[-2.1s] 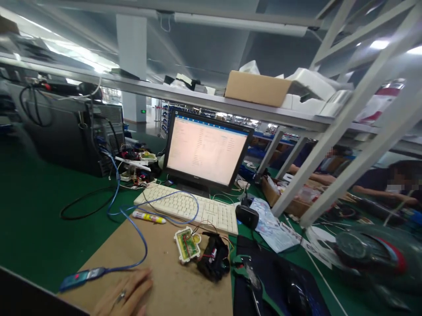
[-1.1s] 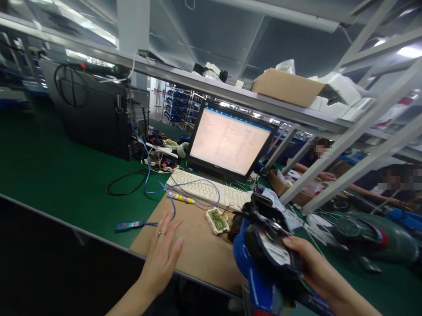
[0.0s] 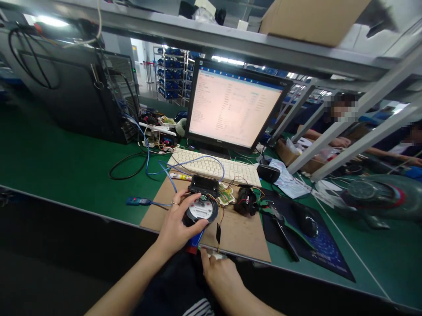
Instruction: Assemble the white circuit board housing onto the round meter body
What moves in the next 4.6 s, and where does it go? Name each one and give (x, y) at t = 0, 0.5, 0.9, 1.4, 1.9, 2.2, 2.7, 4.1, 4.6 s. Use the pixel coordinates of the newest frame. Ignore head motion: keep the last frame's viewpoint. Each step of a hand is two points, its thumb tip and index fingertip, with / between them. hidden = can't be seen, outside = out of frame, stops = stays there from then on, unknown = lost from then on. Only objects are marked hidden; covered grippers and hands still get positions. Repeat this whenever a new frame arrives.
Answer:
white circuit board housing with wired black cover: (215, 255) (222, 258) (229, 287) (298, 194) (252, 140) (208, 174) (203, 181) (206, 187) (204, 187)
left hand: (202, 218)/(201, 196) (202, 218)/(200, 196) (202, 218)/(200, 196) (203, 218)/(188, 186) (206, 218)/(192, 188) (197, 200)/(179, 175) (186, 195)/(180, 174) (222, 278)/(229, 254) (232, 257)/(237, 234)
right hand: (209, 268)/(201, 251) (210, 269)/(207, 268) (237, 283)/(236, 278) (315, 194)/(299, 185) (259, 147)/(253, 151) (221, 175)/(222, 169) (217, 183)/(217, 174) (211, 180)/(207, 176) (207, 182)/(204, 176)

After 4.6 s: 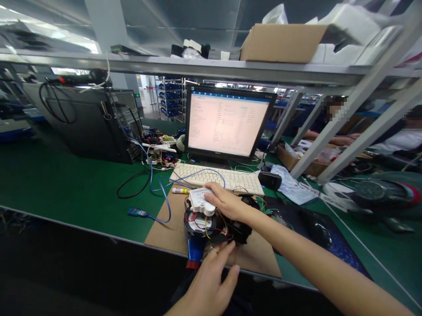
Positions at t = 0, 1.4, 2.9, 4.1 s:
blue USB probe with cable: (137, 213) (163, 188) (202, 185) (200, 187)
black computer mouse: (320, 233) (320, 233) (320, 233) (313, 219)
left hand: (236, 272)/(239, 247) (169, 191)/(169, 188) (201, 191)/(203, 184) (199, 197)/(196, 189)
right hand: (205, 195)/(203, 189) (219, 214)/(217, 189) (211, 215)/(211, 188) (307, 218)/(312, 209)

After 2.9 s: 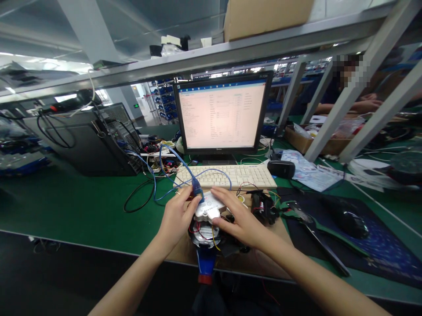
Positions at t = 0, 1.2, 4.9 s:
blue USB probe with cable: (198, 191) (198, 194) (144, 240)
black computer mouse: (347, 219) (340, 206) (345, 217)
left hand: (200, 197)/(202, 188) (199, 204)/(196, 195) (193, 226)/(195, 218)
right hand: (214, 222)/(210, 192) (330, 206)/(336, 195) (251, 234)/(237, 210)

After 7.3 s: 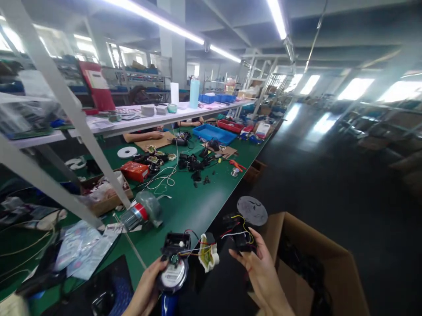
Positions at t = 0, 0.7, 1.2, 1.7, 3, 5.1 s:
round water meter with blue body: (173, 273) (201, 201) (199, 208) (206, 211) (198, 217) (203, 229)
white circuit board housing with wired black cover: (208, 253) (209, 179) (215, 176) (215, 176) (215, 176) hidden
orange-handled cutters: (237, 165) (237, 165) (237, 166) (236, 161) (229, 167) (228, 169)
left hand: (171, 261)/(173, 256) (205, 193)/(200, 191) (206, 187)/(195, 198) (215, 193)/(205, 199) (201, 199)/(196, 209) (198, 207)/(195, 221)
right hand: (244, 245)/(247, 229) (227, 172)/(228, 171) (234, 162)/(234, 162) (238, 159)/(238, 162) (233, 164)/(233, 164) (201, 137)/(200, 136)

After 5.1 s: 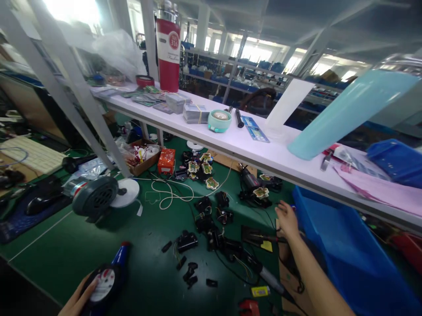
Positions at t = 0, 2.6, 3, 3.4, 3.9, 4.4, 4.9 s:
round water meter with blue body: (104, 284) hidden (100, 272) stops
left hand: (92, 269)/(95, 267) outside outside outside outside outside outside

